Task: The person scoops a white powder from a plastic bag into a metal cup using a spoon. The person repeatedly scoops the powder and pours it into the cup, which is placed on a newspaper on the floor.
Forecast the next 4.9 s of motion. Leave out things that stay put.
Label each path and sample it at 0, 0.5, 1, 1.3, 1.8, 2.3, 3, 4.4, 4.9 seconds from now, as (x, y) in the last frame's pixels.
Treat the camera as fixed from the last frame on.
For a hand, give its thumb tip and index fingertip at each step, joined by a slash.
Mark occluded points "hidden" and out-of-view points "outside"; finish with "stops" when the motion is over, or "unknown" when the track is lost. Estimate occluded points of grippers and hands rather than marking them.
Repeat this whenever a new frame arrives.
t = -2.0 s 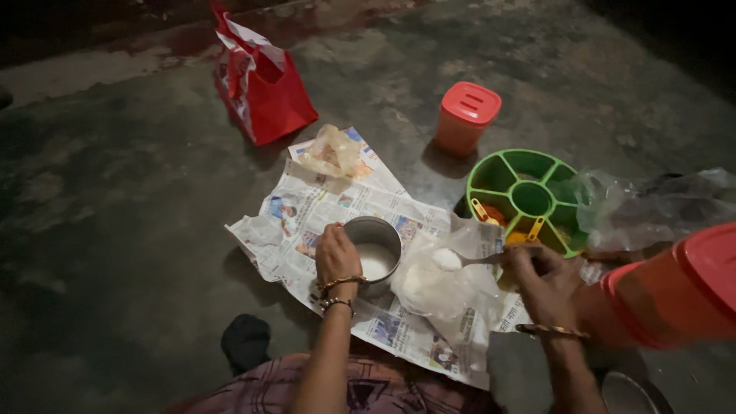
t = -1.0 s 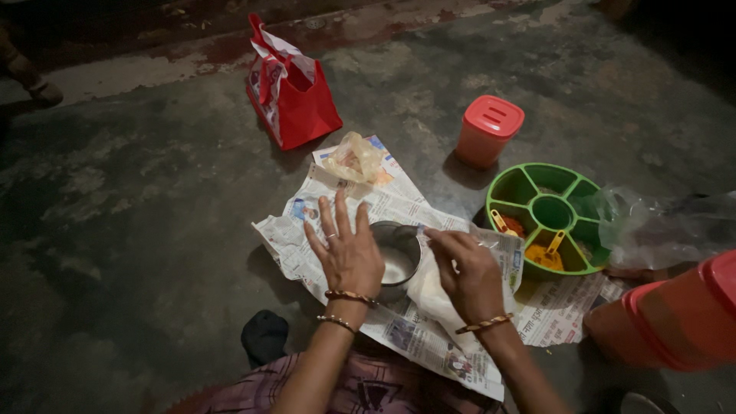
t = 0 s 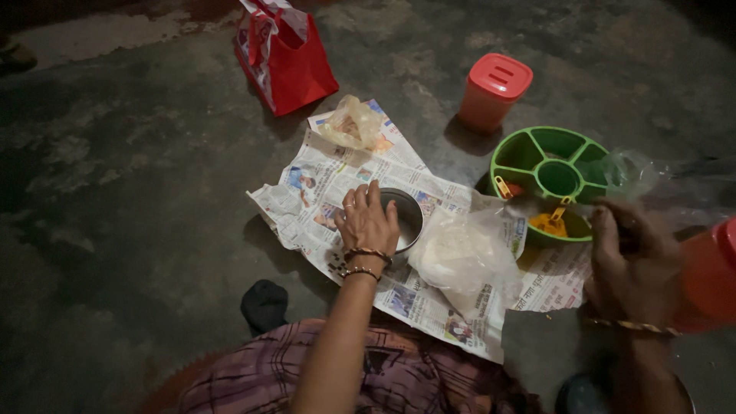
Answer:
metal spoon: (561, 206) (483, 239) (456, 237) (450, 247) (468, 250) (494, 241) (434, 201) (445, 248) (467, 247)
right hand: (600, 214)/(595, 205) (492, 246)/(492, 234) (462, 246)/(460, 236) (456, 250)/(456, 242) (495, 241)/(490, 237) (533, 231)/(528, 226) (454, 210)/(453, 196) (458, 240)/(456, 235) (494, 235)/(488, 233)

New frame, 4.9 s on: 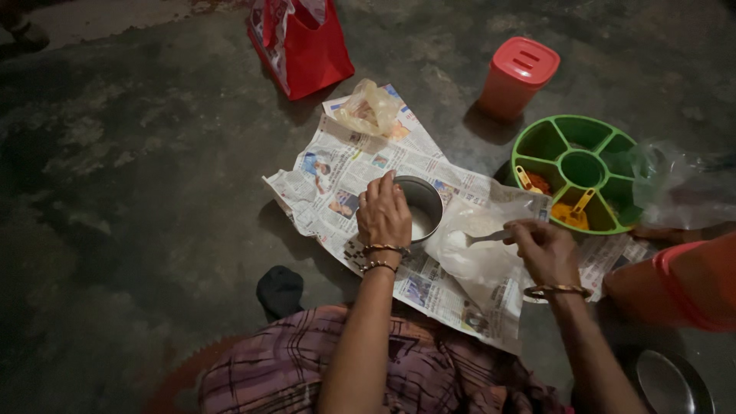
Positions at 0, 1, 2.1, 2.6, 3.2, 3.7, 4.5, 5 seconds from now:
metal spoon: (485, 238) (477, 208) (498, 201) (481, 237) (493, 226) (497, 223) (486, 226) (477, 242)
right hand: (514, 227)/(507, 225) (524, 196)/(514, 194) (538, 211)/(534, 198) (492, 249)/(487, 236) (504, 238)/(497, 228) (506, 235)/(503, 222) (496, 223)/(500, 216) (498, 232)/(492, 229)

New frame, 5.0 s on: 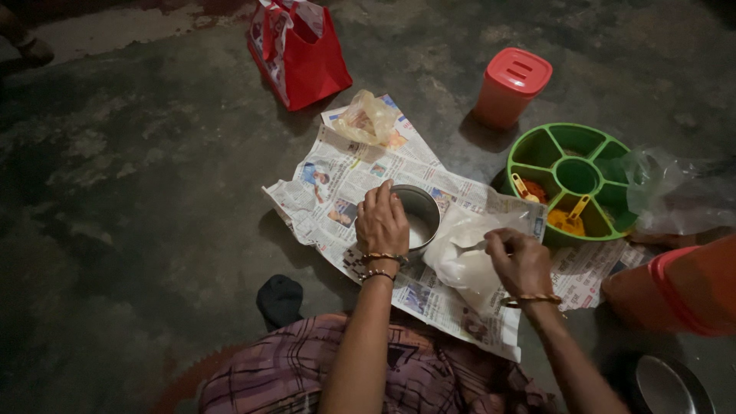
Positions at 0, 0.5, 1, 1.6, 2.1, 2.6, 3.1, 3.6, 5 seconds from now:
metal spoon: (475, 247) (493, 250) (489, 232) (450, 211) (473, 215) (489, 226) (498, 235) (468, 249) (492, 218)
right hand: (495, 237)/(490, 234) (525, 236)/(520, 238) (532, 220)/(523, 222) (473, 218)/(469, 205) (517, 210)/(508, 208) (527, 219)/(521, 214) (518, 227)/(521, 221) (482, 241)/(480, 236) (538, 203)/(529, 205)

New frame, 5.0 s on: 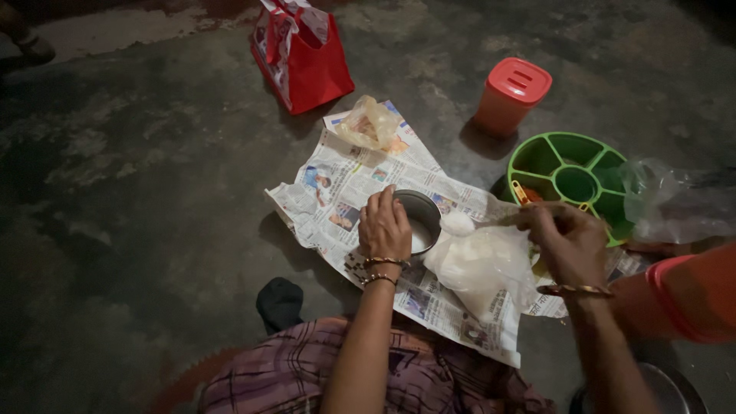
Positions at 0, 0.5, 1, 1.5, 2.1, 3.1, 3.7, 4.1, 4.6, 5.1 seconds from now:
metal spoon: (492, 223) (459, 202) (484, 233) (482, 245) (466, 257) (495, 246) (453, 210) (472, 210) (482, 240) (473, 252)
right hand: (537, 209)/(529, 211) (492, 212)/(487, 199) (536, 224)/(525, 220) (501, 244)/(500, 235) (482, 253)/(479, 246) (545, 236)/(532, 238) (489, 222)/(483, 209) (519, 217)/(507, 212) (510, 238)/(505, 228) (484, 251)/(484, 242)

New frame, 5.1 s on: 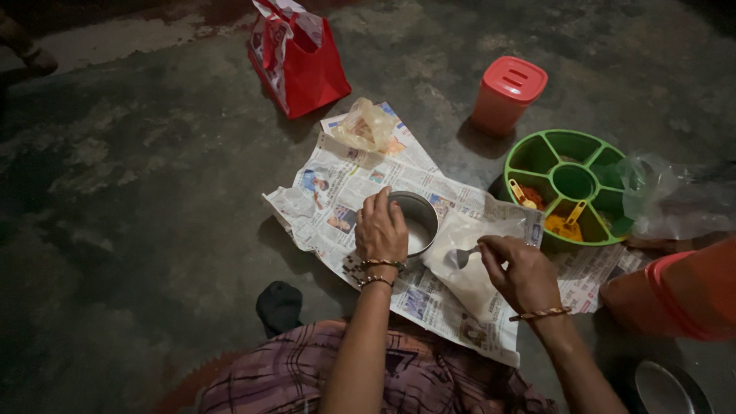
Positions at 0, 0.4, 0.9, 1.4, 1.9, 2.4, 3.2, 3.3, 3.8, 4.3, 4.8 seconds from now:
metal spoon: (471, 251) (469, 241) (482, 259) (478, 245) (477, 236) (471, 244) (466, 257) (470, 256) (495, 249) (458, 206) (483, 219)
right hand: (482, 249)/(482, 241) (481, 248)/(480, 237) (492, 252)/(494, 245) (483, 255)/(482, 244) (483, 254)/(480, 236) (477, 257)/(474, 245) (489, 245)/(483, 245) (496, 245)/(490, 244) (530, 237)/(523, 239) (486, 216)/(480, 203) (513, 222)/(506, 208)

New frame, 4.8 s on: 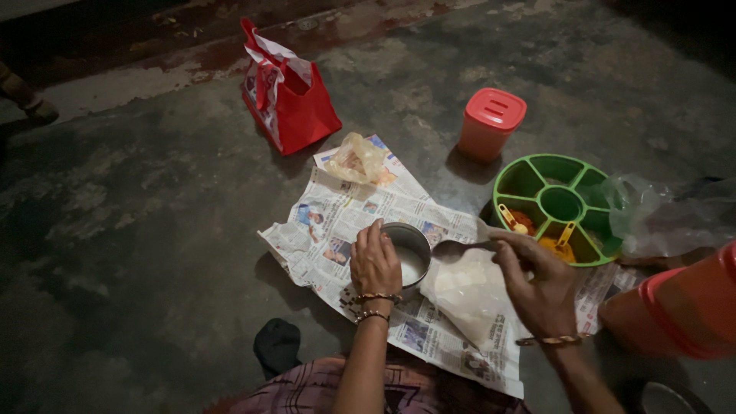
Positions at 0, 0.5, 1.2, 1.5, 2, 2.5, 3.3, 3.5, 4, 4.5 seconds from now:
metal spoon: (474, 246) (472, 269) (461, 282) (476, 278) (489, 278) (463, 250) (454, 243) (479, 257) (458, 267) (459, 282)
right hand: (502, 248)/(495, 235) (479, 275)/(477, 263) (482, 270)/(477, 269) (504, 268)/(495, 267) (525, 265)/(516, 266) (500, 239)/(491, 238) (484, 240)/(477, 234) (502, 246)/(497, 237) (464, 273)/(461, 266) (477, 269)/(471, 271)

